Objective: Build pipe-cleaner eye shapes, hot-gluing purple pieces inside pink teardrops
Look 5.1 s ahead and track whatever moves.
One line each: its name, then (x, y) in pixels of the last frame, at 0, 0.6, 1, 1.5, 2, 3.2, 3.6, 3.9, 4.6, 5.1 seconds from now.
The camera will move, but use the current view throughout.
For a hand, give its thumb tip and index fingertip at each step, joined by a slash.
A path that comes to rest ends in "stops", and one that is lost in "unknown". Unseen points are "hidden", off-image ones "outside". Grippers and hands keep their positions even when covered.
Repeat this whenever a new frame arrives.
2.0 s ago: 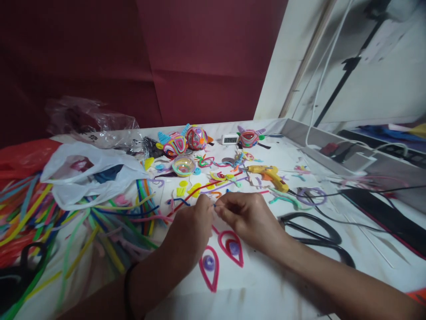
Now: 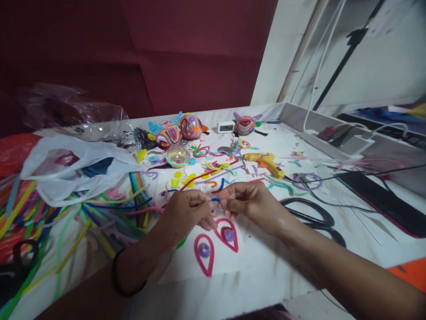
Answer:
short blue pipe-cleaner piece: (216, 200) (221, 205) (226, 221) (224, 225) (224, 226) (226, 225) stops
left hand: (217, 206)/(213, 210) (224, 214)/(217, 213) (218, 221)/(220, 224) (215, 229)/(223, 225) (215, 231)/(223, 229) (217, 229)/(225, 230) (217, 229)/(225, 229) (217, 230)/(226, 229) (217, 230)/(221, 234) (221, 231)/(219, 240)
right hand: (216, 204)/(217, 201) (230, 208)/(231, 215) (236, 219)/(236, 226) (234, 224)/(232, 233) (235, 225)/(231, 232) (242, 231)/(234, 232) (241, 232)/(233, 233) stops

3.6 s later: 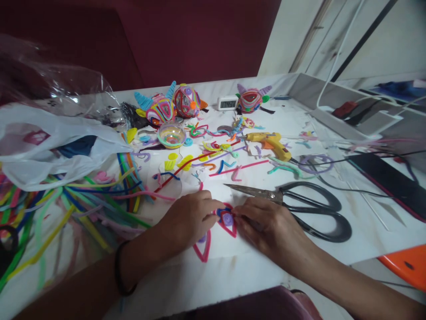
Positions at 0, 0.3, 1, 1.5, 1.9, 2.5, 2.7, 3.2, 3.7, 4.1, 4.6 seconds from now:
left hand: (213, 214)/(222, 214) (213, 215)/(223, 214) (213, 215)/(217, 219) (217, 216)/(215, 224) (216, 218)/(212, 226) (216, 216)/(211, 228) (215, 214)/(211, 227) (216, 215)/(215, 224) (221, 213)/(221, 221) stops
right hand: (239, 218)/(230, 218) (238, 218)/(229, 218) (238, 219)/(230, 220) (238, 220)/(230, 221) (239, 220)/(230, 220) (238, 220)/(231, 224) (237, 220)/(229, 222) (237, 219)/(230, 221) (236, 218)/(228, 220) (236, 219)/(231, 225) (296, 206)/(285, 202)

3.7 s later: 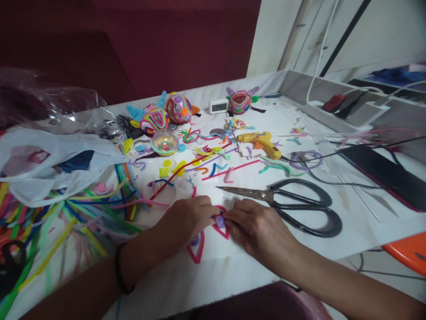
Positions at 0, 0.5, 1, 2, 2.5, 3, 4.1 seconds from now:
right hand: (228, 220)/(221, 223) (227, 221)/(224, 227) (284, 205)/(275, 202) (291, 206)/(282, 199) (311, 196)/(298, 190) (383, 169)/(375, 171) (263, 148)/(267, 143)

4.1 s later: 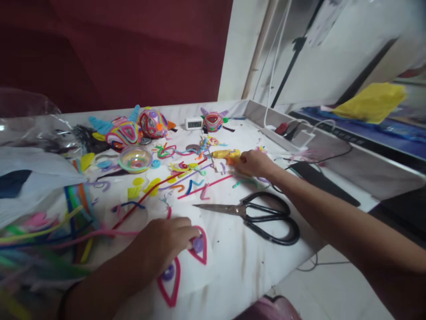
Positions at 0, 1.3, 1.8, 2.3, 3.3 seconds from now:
yellow hot glue gun: (233, 156) (252, 187) (244, 201) (244, 207) (237, 212)
right hand: (235, 165)/(238, 161) (265, 200)/(265, 194) (260, 219)/(251, 209) (248, 224)/(251, 214) (242, 228)/(242, 223)

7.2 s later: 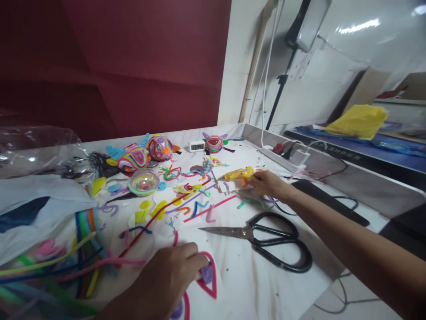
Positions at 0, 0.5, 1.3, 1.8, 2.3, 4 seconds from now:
yellow hot glue gun: (243, 175) (241, 181) stops
right hand: (244, 183)/(246, 181) (244, 183)/(247, 180) (216, 178)/(216, 173) unknown

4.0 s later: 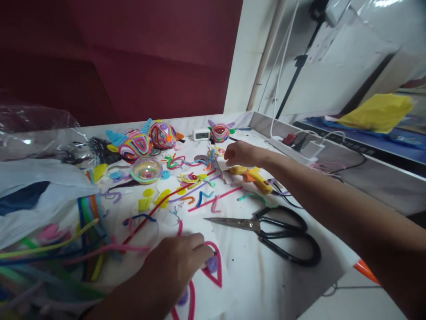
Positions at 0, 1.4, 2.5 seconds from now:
yellow hot glue gun: (251, 175) (254, 162) (312, 239)
right hand: (222, 163)/(223, 161) (256, 168)/(258, 171) (308, 264)/(302, 245)

